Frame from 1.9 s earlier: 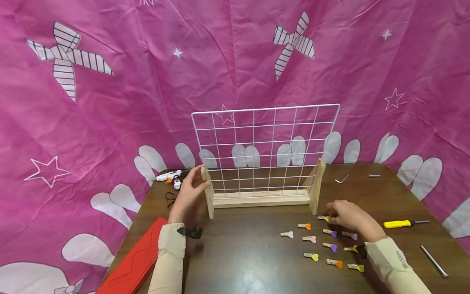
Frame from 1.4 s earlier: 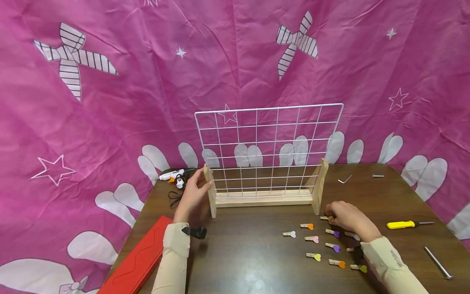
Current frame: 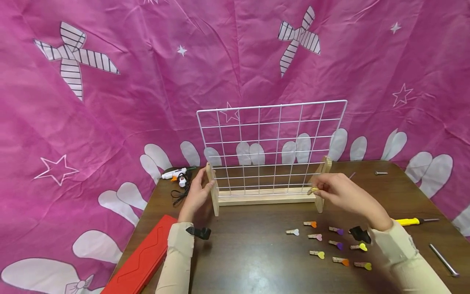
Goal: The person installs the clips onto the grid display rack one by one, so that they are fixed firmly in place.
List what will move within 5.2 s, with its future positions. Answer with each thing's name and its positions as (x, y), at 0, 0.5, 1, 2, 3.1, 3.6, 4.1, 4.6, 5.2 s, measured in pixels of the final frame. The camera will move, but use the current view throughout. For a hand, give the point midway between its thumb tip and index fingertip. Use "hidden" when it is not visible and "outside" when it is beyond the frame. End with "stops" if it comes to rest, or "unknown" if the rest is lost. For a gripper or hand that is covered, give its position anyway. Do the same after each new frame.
yellow heart wooden clip: (313, 191) (298, 166) (272, 142) (203, 103) (200, 107) stops
right hand: (313, 191) (297, 165) (271, 140) (206, 101) (213, 107) (250, 135) (273, 163) (295, 192) (308, 223)

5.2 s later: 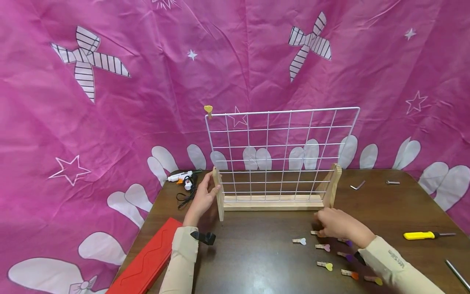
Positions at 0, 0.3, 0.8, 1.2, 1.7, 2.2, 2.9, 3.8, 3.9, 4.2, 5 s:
orange heart wooden clip: (316, 233) (316, 233) (308, 224) (300, 210) (273, 170) (237, 121) (223, 111) stops
right hand: (316, 232) (320, 235) (312, 226) (298, 212) (273, 169) (235, 116) (219, 109) (259, 124) (265, 129) (276, 147) (290, 219)

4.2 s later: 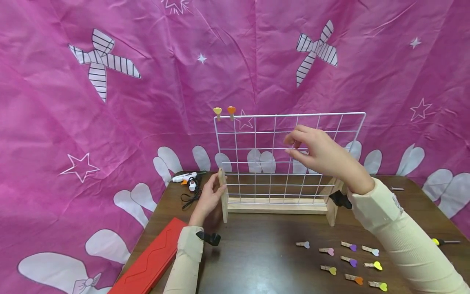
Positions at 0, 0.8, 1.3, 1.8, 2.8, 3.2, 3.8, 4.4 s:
white heart wooden clip: (303, 244) (303, 244) (303, 244) (301, 244) (291, 199) (270, 146) (245, 110) (243, 112)
right hand: (284, 149) (295, 222) (304, 242) (306, 245) (289, 199) (268, 143) (245, 107) (241, 109)

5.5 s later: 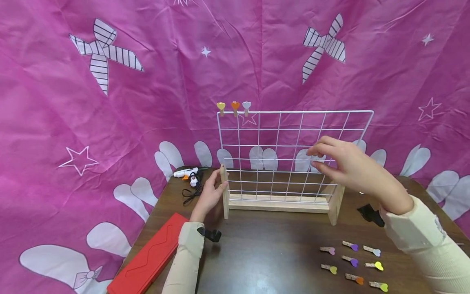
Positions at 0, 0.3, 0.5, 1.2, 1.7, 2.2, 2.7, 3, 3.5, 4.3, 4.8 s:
purple heart wooden clip: (351, 246) (351, 246) (351, 246) (351, 246) (349, 244) (343, 237) (331, 221) (314, 201) (283, 136) (263, 109) (263, 109)
right hand: (309, 162) (322, 187) (328, 201) (352, 246) (353, 249) (347, 243) (326, 223) (311, 200) (282, 134) (262, 106) (262, 106)

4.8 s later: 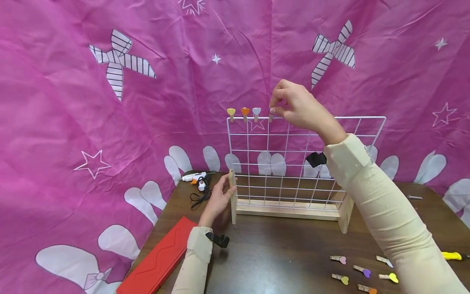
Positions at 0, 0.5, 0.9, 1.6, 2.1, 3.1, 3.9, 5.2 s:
white heart wooden clip: (384, 261) (384, 261) (384, 261) (384, 261) (384, 261) (387, 262) (360, 230) (299, 127)
right hand: (271, 110) (292, 124) (328, 161) (373, 222) (388, 258) (390, 265) (366, 235) (298, 127)

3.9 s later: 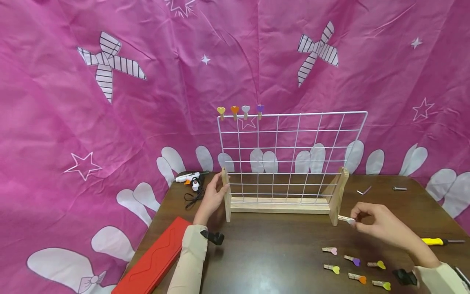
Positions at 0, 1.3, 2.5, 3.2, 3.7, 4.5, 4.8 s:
white heart wooden clip: (347, 220) (286, 124) (274, 110) stops
right hand: (353, 225) (285, 122) (295, 121) (323, 181) (326, 229) (330, 250) (330, 251)

